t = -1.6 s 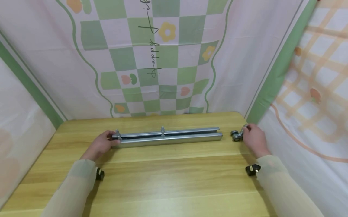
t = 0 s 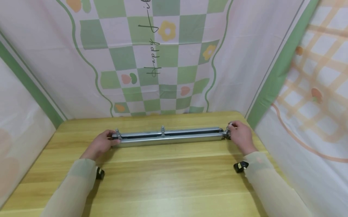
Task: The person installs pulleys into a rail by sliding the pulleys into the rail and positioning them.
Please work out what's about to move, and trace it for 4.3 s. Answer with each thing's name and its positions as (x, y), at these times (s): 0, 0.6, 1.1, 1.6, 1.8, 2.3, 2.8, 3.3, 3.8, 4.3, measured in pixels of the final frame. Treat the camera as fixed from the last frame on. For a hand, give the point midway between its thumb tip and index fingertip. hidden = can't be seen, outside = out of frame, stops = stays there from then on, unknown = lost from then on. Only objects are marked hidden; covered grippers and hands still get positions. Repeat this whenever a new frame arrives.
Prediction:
metal pulley with wheels and bolt: (226, 133) (224, 132) (223, 132) (221, 133) (220, 132) (214, 131) stops
right hand: (236, 124) (232, 124) (232, 121) (229, 123) (228, 123) (224, 124) stops

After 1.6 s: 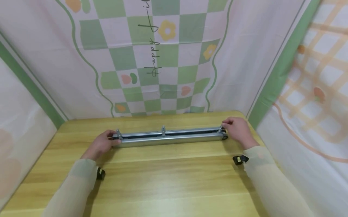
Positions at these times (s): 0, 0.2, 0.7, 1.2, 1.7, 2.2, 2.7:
metal pulley with wheels and bolt: (222, 133) (221, 132) (215, 131) stops
right hand: (230, 123) (229, 123) (225, 124) stops

